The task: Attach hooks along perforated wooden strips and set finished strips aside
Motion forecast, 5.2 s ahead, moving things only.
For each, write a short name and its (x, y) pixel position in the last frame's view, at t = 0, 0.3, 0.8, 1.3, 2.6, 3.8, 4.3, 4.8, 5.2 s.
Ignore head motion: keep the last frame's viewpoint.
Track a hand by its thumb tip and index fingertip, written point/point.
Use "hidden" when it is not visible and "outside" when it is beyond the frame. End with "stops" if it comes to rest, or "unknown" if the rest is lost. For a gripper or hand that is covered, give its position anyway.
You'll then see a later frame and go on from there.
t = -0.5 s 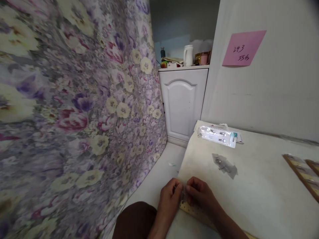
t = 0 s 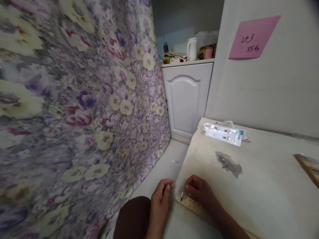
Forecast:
perforated wooden strip: (200, 212) (200, 212) (197, 214) (198, 213) (202, 215) (232, 230) (233, 216) (225, 204) (223, 197)
clear adhesive hook: (182, 193) (183, 196) (182, 196) (182, 197) (182, 197) (201, 166) stops
left hand: (171, 186)/(174, 185) (176, 203)/(177, 198) (178, 202)/(180, 198) (178, 201)/(180, 197) (178, 201)/(182, 202) (173, 194)/(178, 190) (187, 168)/(194, 168) (192, 164)/(197, 163) (191, 164)/(193, 159)
right hand: (186, 188)/(188, 189) (186, 189)/(187, 191) (186, 190)/(187, 192) (186, 191)/(187, 193) (185, 196)/(185, 188) outside/(238, 232) (247, 238)/(246, 233) unknown

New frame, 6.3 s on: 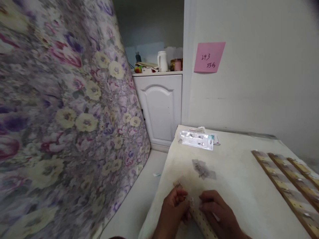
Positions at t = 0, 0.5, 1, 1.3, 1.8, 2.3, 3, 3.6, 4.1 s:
clear adhesive hook: (194, 201) (193, 208) (188, 196) (188, 197) stops
left hand: (191, 202)/(187, 195) (193, 209)/(187, 205) (183, 210)/(184, 201) (184, 209)/(186, 200) (185, 208)/(188, 201) (181, 205)/(185, 201) (183, 210)/(188, 201) (182, 209)/(188, 202) (185, 207)/(189, 204)
right hand: (206, 210)/(200, 211) (199, 206)/(197, 198) (193, 193)/(190, 190) (193, 193)/(191, 191) (194, 193)/(190, 190) (194, 193)/(190, 190) (194, 194)/(191, 191) (193, 195)/(192, 193) (192, 196)/(191, 191)

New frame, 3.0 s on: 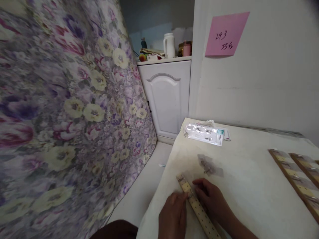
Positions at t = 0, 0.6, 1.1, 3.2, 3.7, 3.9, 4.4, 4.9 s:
clear adhesive hook: (190, 193) (190, 194) (189, 193) (186, 177) stops
clear adhesive hook: hidden hidden hidden hidden (215, 173) (209, 166) (204, 189) (195, 191)
left hand: (184, 204)/(190, 195) (184, 203)/(191, 196) (186, 202)/(191, 198) (177, 199)/(182, 198) (179, 198)/(185, 197) (180, 197)/(185, 197) (183, 199)/(188, 198) (183, 201)/(190, 201)

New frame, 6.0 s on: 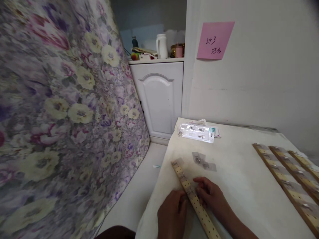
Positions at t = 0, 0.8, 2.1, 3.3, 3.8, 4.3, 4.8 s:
perforated wooden strip: (199, 209) (199, 209) (199, 209) (199, 209) (206, 221) (199, 209) (197, 195)
clear adhesive hook: (191, 189) (192, 189) (191, 189) (189, 188) (186, 170) stops
left hand: (183, 200)/(187, 198) (183, 198)/(188, 192) (186, 197)/(189, 195) (184, 196)/(188, 193) (179, 194)/(184, 189) (179, 195)/(184, 193) (179, 195)/(184, 193)
right hand: (197, 188)/(195, 183) (197, 187)/(194, 183) (195, 189)/(194, 183) (192, 189)/(193, 181) outside/(216, 229) (207, 220)/(204, 211) (208, 188)/(207, 189)

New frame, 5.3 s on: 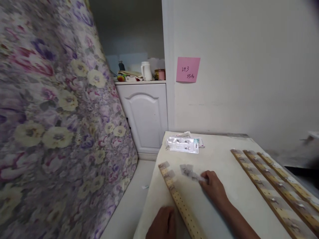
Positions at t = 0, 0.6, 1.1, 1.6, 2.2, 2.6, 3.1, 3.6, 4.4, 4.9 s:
clear adhesive hook: (198, 177) (200, 182) (183, 199) (180, 198) stops
right hand: (202, 181)/(202, 180) (203, 178)/(203, 180) (186, 195)/(188, 198) (186, 195)/(186, 198) (186, 196)/(187, 200) (185, 196)/(186, 199) (186, 197)/(187, 199) (186, 195)/(186, 198) (184, 201)/(184, 197) (184, 202)/(186, 196)

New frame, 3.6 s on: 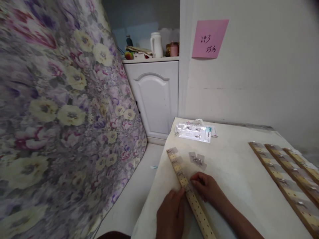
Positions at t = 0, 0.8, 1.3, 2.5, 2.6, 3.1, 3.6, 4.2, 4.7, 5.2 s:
perforated wooden strip: (193, 200) (193, 200) (193, 200) (193, 209) (193, 204) stops
clear adhesive hook: (188, 187) (187, 187) (187, 188) (186, 173) stops
clear adhesive hook: hidden hidden hidden (200, 160) (200, 160) (200, 160) (200, 160) (207, 168) (196, 200) (196, 211)
left hand: (181, 201)/(186, 191) (181, 200)/(185, 192) (182, 198)/(187, 192) (179, 197)/(181, 188) (178, 197)/(181, 188) (178, 196)/(179, 187) (178, 196)/(181, 190) (180, 197)/(184, 194) (188, 198)/(191, 195) (189, 199)/(189, 208)
right hand: (192, 181)/(192, 184) (190, 187)/(191, 182) (190, 187)/(192, 182) (203, 223)/(202, 215) (201, 215)/(199, 209) (201, 188)/(200, 188) (205, 164)/(205, 169) (212, 173)/(212, 176) (200, 206)/(202, 209) (205, 198)/(205, 202)

